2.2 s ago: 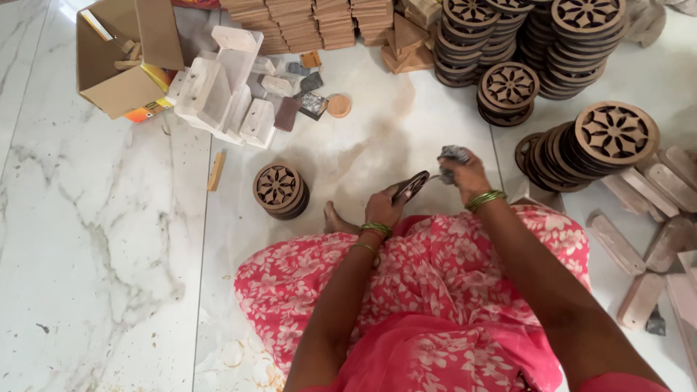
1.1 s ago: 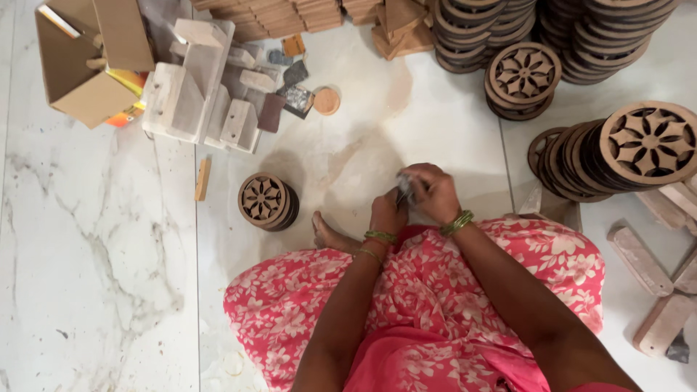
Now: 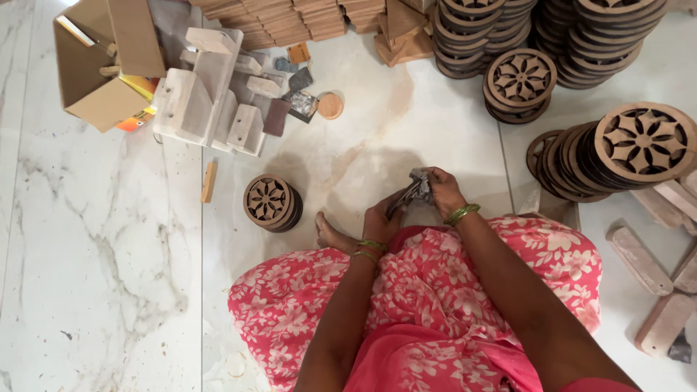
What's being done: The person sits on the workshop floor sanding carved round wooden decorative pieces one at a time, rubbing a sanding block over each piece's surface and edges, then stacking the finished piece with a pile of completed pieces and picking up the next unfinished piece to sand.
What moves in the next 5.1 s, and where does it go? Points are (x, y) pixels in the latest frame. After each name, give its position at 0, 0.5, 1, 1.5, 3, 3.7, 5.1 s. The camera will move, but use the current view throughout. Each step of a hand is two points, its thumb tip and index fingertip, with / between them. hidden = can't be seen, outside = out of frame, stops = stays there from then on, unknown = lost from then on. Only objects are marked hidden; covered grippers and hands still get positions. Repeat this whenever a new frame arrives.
crumpled grey sanding pad: (420, 182) (403, 194) (399, 196) (400, 177) (418, 185) (414, 183) (433, 185)
round carved wooden disc: (403, 198) (399, 208) (397, 202) (394, 195) (405, 202) (400, 202) (388, 204)
left hand: (404, 208)/(402, 190) (400, 203)/(402, 196) (398, 206)/(400, 202) (397, 200)/(398, 184) (405, 209)/(406, 191) (404, 212)/(398, 191) (382, 197)/(381, 190)
right hand: (423, 169)/(414, 168) (411, 178)/(406, 175) (405, 187)/(400, 182) (408, 165)/(404, 162) (413, 177)/(408, 177) (414, 172)/(408, 173) (434, 167)/(430, 169)

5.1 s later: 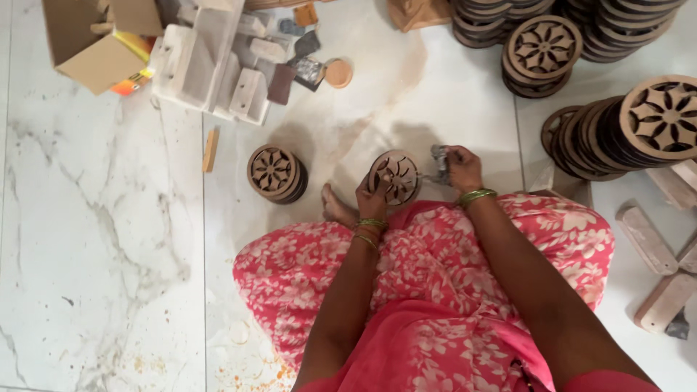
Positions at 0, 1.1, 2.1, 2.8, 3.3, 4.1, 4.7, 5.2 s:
crumpled grey sanding pad: (440, 161) (471, 169) (449, 165) (669, 95) (522, 110) (442, 152) (426, 155) (417, 157)
round carved wooden disc: (394, 179) (269, 167) (282, 169) (277, 175) stops
round carved wooden disc: (668, 117) (668, 117) (668, 117) (680, 111) (521, 112) (430, 164) (410, 165) (413, 165)
left hand: (388, 172)/(387, 164) (309, 155)/(250, 155) (311, 167)/(275, 146) (317, 166)/(285, 142) (387, 184)/(368, 155) (414, 167)/(411, 150) (423, 198)/(381, 152) (430, 198)/(399, 147)
right hand: (442, 142)/(438, 145) (470, 152)/(466, 153) (452, 156)/(452, 152) (615, 107)/(693, 89) (494, 129)/(528, 82) (450, 144)/(441, 130) (437, 155)/(429, 137) (426, 167)/(424, 143)

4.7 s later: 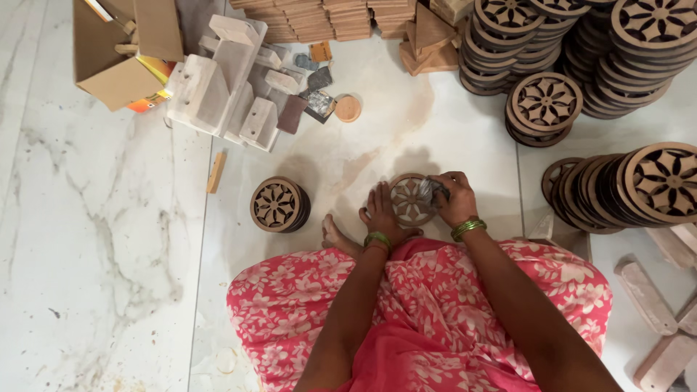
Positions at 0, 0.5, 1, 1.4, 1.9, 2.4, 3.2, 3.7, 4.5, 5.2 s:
crumpled grey sanding pad: (428, 191) (419, 191) (415, 193) (426, 200) (474, 165) (470, 165) (463, 164) (423, 184) (425, 176) (413, 194)
round carved wooden disc: (412, 199) (415, 200) (412, 201) (421, 194) (407, 175) (400, 169) (419, 165) (413, 177) (405, 195) (400, 208)
left hand: (422, 232)/(384, 183) (430, 233)/(402, 180) (431, 229)/(404, 177) (433, 224)/(401, 173) (422, 196)/(366, 162) (414, 189)/(362, 157) (420, 181)/(389, 152) (424, 186)/(399, 165) (406, 201)/(409, 183) (404, 206)/(403, 200)
right hand: (439, 191)/(431, 174) (427, 202)/(427, 178) (424, 195)/(414, 177) (440, 198)/(427, 187) (476, 169)/(476, 155) (425, 241)/(407, 234) (473, 172)/(468, 155) (432, 187)/(419, 172) (440, 182)/(435, 172) (406, 194)/(406, 187)

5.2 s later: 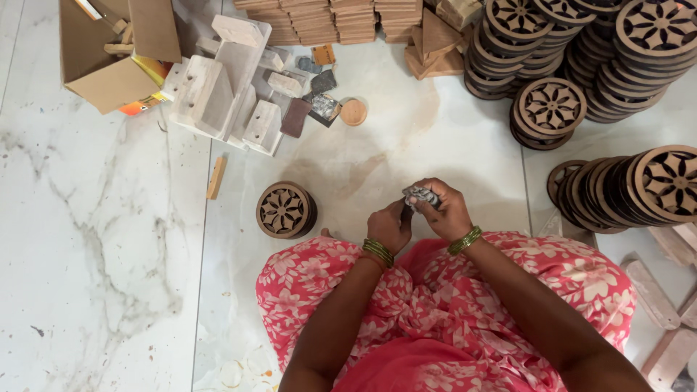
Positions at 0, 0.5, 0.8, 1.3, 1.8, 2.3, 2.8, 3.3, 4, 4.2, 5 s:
crumpled grey sanding pad: (420, 197) (412, 199) (433, 183) (434, 184) (427, 181) (428, 185) (434, 179) (431, 187) (422, 174) (409, 197) (434, 181)
round carved wooden disc: (406, 211) (402, 216) (412, 202) (415, 201) (406, 203) (411, 203) (414, 201) (414, 202) (402, 195) (398, 210) (411, 204)
left hand: (409, 210)/(408, 204) (407, 210)/(406, 202) (409, 213)/(414, 195) (414, 211)/(417, 191) (408, 210)/(409, 193) (408, 213)/(411, 196) (410, 213)/(413, 195) (413, 212)/(415, 194) (402, 208)/(403, 187) (404, 210)/(404, 196) (409, 215)/(412, 194)
right hand: (413, 198)/(413, 190) (412, 197)/(413, 192) (420, 186)/(423, 186) (436, 175)/(436, 176) (420, 187)/(421, 180) (418, 189)/(414, 179) (424, 182)/(420, 174) (433, 176)/(429, 175) (425, 187)/(421, 166) (411, 201)/(408, 188) (422, 182)/(422, 179)

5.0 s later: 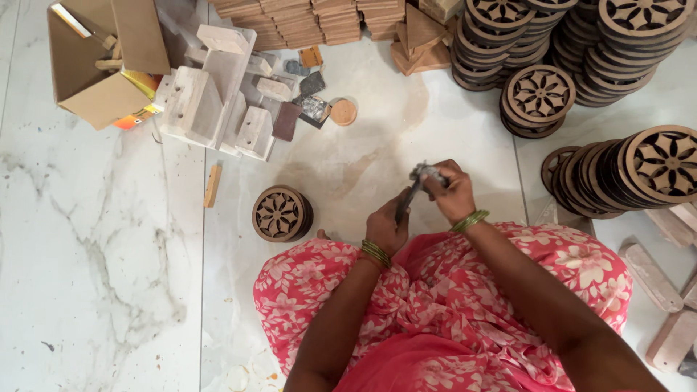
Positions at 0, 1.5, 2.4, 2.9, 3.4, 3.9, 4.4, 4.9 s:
crumpled grey sanding pad: (428, 176) (426, 172) (403, 186) (427, 170) (426, 169) (414, 172) (431, 183) (422, 179)
round carved wooden disc: (406, 200) (404, 193) (394, 210) (408, 198) (405, 196) (400, 200) (387, 181) (387, 189)
left hand: (405, 211)/(407, 190) (401, 206)/(403, 184) (398, 211)/(401, 201) (406, 212)/(407, 186) (398, 208)/(403, 191) (399, 204)/(402, 191) (377, 191)/(377, 180) (374, 188)/(374, 178)
right hand: (416, 178)/(416, 175) (423, 186)/(418, 164) (404, 195)/(394, 190) (425, 167)/(422, 170) (419, 172)/(413, 173) (417, 181)/(408, 175) (433, 174)/(431, 172) (435, 172)/(426, 161)

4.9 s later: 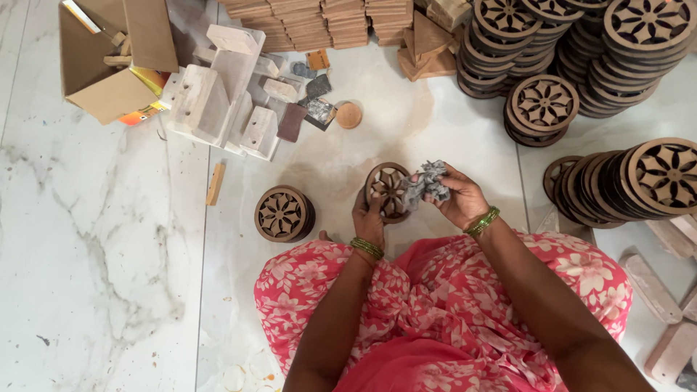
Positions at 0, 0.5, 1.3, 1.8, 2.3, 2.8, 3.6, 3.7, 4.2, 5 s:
crumpled grey sanding pad: (425, 184) (399, 186) (415, 188) (399, 199) (395, 209) (438, 179) (413, 201) (419, 192) (421, 194) (403, 215)
round carved wooden disc: (389, 193) (395, 196) (409, 203) (402, 199) (392, 193) (401, 190) (403, 205) (409, 207) (409, 208) (396, 197)
left hand: (376, 191)/(377, 181) (379, 194)/(381, 181) (393, 199)/(396, 188) (384, 196)/(386, 185) (374, 193)/(373, 182) (380, 189)/(379, 176) (395, 195)/(415, 189) (397, 198)/(418, 189) (405, 199)/(419, 184) (382, 194)/(409, 186)
right hand: (438, 177)/(429, 166) (404, 205)/(397, 193) (415, 192)/(411, 180) (407, 201)/(406, 188) (407, 211)/(402, 195) (434, 177)/(435, 172) (413, 206)/(404, 189) (417, 197)/(411, 185) (417, 195)/(416, 187) (410, 222)/(408, 214)

